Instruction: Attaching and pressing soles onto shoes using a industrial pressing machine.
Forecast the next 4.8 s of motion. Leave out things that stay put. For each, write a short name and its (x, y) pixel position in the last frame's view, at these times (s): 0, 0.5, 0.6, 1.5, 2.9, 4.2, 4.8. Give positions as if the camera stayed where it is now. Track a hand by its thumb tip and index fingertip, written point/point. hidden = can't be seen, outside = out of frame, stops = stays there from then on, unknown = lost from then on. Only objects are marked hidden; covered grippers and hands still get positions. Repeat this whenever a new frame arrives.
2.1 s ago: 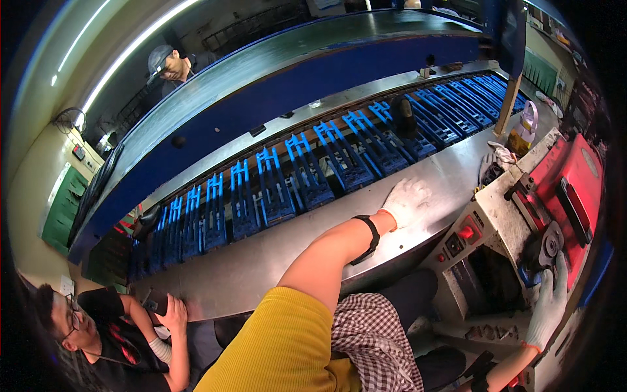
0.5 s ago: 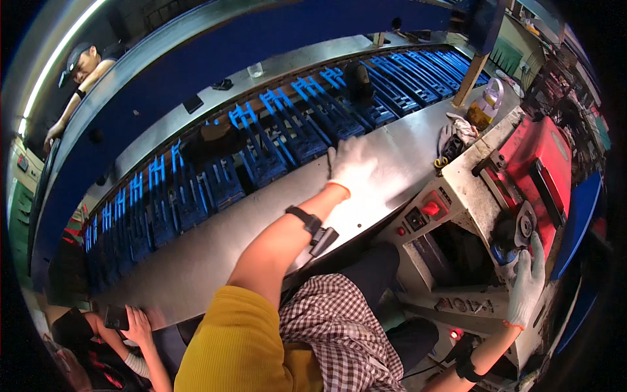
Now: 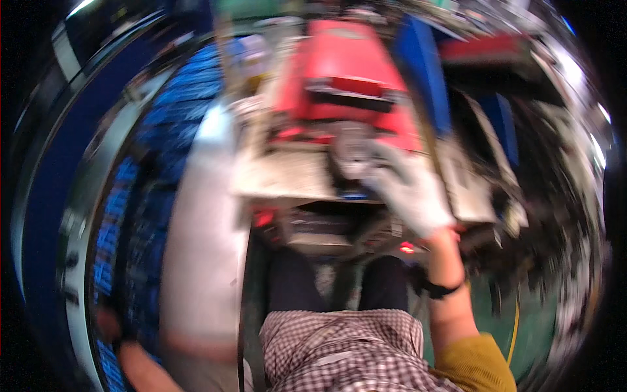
red press lid with black handle and blue surround: (495, 64) (495, 64) (495, 64) (497, 62) (475, 120) stops
black rotary latch with taped handle: hidden (519, 198) (519, 198) (519, 198) (502, 195) stops
black shoe on green last: (110, 306) (133, 286) (145, 277) (471, 112) hidden hidden hidden
left hand: (104, 315)/(95, 311) (117, 303)/(109, 295) (126, 292)/(120, 268) (557, 72)/(546, 35) (493, 168)/(514, 158) (404, 114)/(368, 109) (397, 121)/(362, 116)
right hand: (372, 173)/(370, 146) (366, 175)/(366, 147) (368, 188)/(374, 151) (474, 131)/(478, 114) (526, 201)/(533, 190) (508, 169)/(511, 162) (506, 169)/(509, 160)

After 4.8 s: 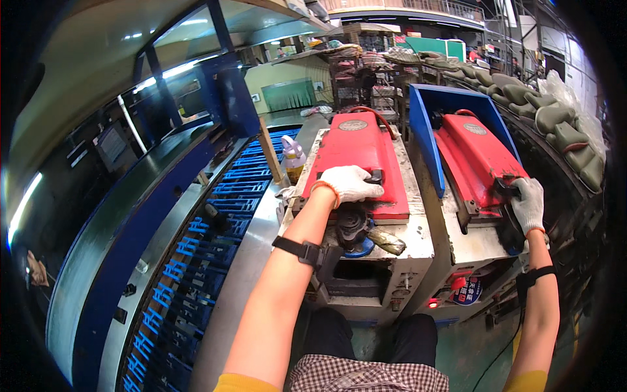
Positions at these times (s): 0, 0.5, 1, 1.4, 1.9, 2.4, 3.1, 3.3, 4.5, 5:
red press lid with black handle: (357, 159) (357, 159) (357, 159) (357, 159) (357, 159) (357, 159) (357, 159) (357, 159) (355, 157) (356, 111)
black rotary latch with taped handle: (353, 221) (353, 221) (353, 221) (353, 221) (353, 221) (353, 221) (353, 221) (353, 221) (355, 236) (349, 226)
left hand: (384, 190)/(363, 193) (390, 187)/(364, 187) (391, 185)/(367, 185) (390, 186)/(368, 183) (388, 183)/(363, 183) (388, 186)/(361, 189) (388, 186)/(365, 181) (392, 184)/(369, 182) (390, 185)/(380, 173) (352, 112)/(341, 90)
right hand: (517, 196)/(516, 186) (519, 194)/(518, 184) (523, 193)/(521, 182) (523, 189)/(520, 179) (518, 189)/(515, 180) (517, 194)/(515, 185) (519, 190)/(516, 178) (522, 191)/(519, 180) (334, 260)/(341, 234) (356, 188)/(356, 172)

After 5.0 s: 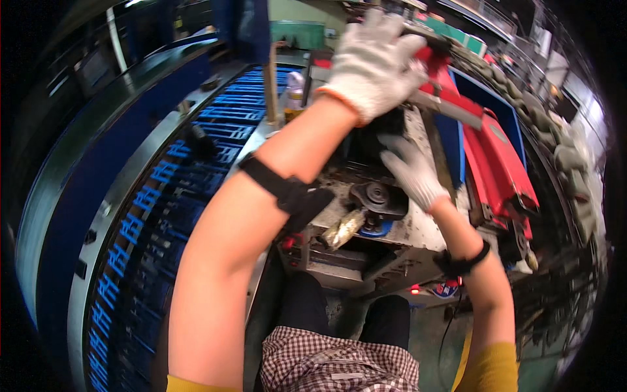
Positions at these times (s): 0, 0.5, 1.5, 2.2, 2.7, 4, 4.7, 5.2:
red press lid with black handle: (407, 73) (394, 55) (401, 57) (401, 57) (401, 57) (401, 57) (401, 57) (415, 63)
black shoe on green last: (372, 139) (367, 132) (170, 172) (182, 175) (182, 175) (182, 175) (182, 175) hidden
black shoe on green last: hidden hidden hidden (92, 317) (92, 317) (154, 256) (387, 136) (387, 129)
left hand: (420, 74)/(416, 45) (341, 110)/(329, 70) (188, 183)/(164, 178) (241, 253)/(234, 238) (219, 248)/(208, 238) (131, 265)/(153, 259) (368, 89)/(332, 38) (432, 21)/(419, 7)
right hand: (385, 157)/(386, 139) (381, 115)/(380, 113) (424, 230)/(429, 200) (426, 213)/(430, 196) (427, 207)/(429, 193) (392, 211)/(378, 181) (378, 122)/(385, 109) (373, 143)/(384, 127)

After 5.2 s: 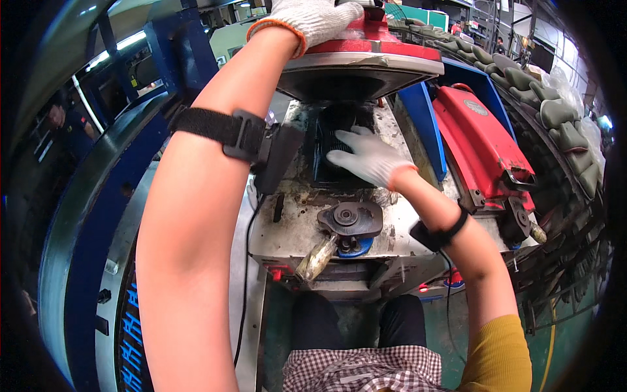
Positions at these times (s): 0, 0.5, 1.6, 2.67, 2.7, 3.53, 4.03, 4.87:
red press lid with black handle: (358, 59) (348, 131) (338, 138) stops
red press lid with black handle and blue surround: (482, 142) (482, 142) (482, 142) (522, 93) (519, 90) (476, 86) stops
black shoe on green last: hidden hidden hidden (484, 155) (482, 153) (431, 223) (177, 262) (161, 253)
left hand: (351, 11)/outside (392, 145)/(365, 160) (358, 133)/(350, 143) (525, 105)/(520, 72) (523, 103)/(518, 69) (423, 266)/(415, 240) (186, 256)/(182, 255) (247, 283)/(235, 266)
right hand: (331, 157)/(342, 136) (331, 278)/(303, 269) (538, 216)/(538, 211) (476, 173)/(482, 150) (476, 169)/(482, 149) (468, 255)/(443, 224) (395, 224)/(387, 208) (371, 233)/(365, 204)

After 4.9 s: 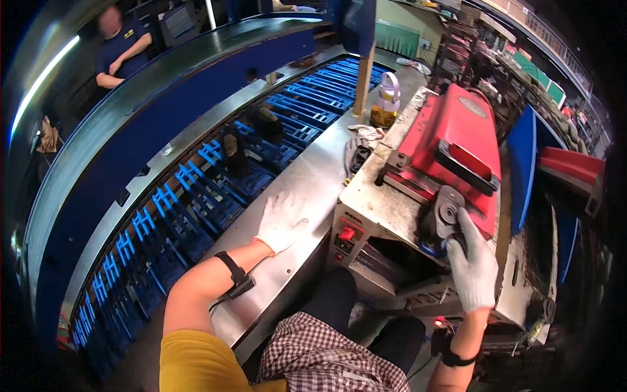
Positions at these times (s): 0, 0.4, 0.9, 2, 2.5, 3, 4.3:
left hand: (302, 225)/(301, 204) (302, 219)/(301, 207) (301, 214)/(301, 209) (300, 216)/(300, 210) (301, 217)/(301, 208) (300, 217)/(300, 211) (296, 216)/(283, 187)

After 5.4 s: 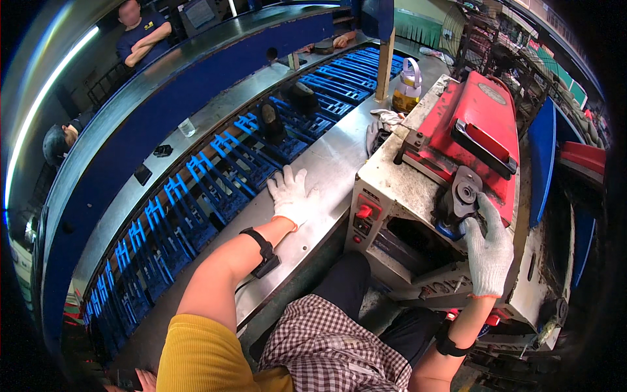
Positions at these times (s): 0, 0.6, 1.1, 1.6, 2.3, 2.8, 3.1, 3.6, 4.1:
black shoe on green last: hidden hidden hidden hidden (168, 211) (152, 212) (177, 215) (253, 197) (555, 269)
left hand: (314, 191)/(302, 171) (314, 188)/(296, 170) (312, 188)/(294, 171) (313, 187)/(288, 165) (315, 189)/(293, 167) (154, 188)/(150, 210) (181, 207)/(179, 192) (215, 204)/(237, 187) (532, 279)/(530, 202)
right hand: (471, 223)/(484, 198) (470, 224)/(485, 199) (471, 224)/(484, 199) (472, 225)/(486, 199) (472, 223)/(485, 198) (480, 223)/(485, 198) (473, 226)/(483, 199) (472, 224)/(487, 201) (570, 299)/(564, 256)

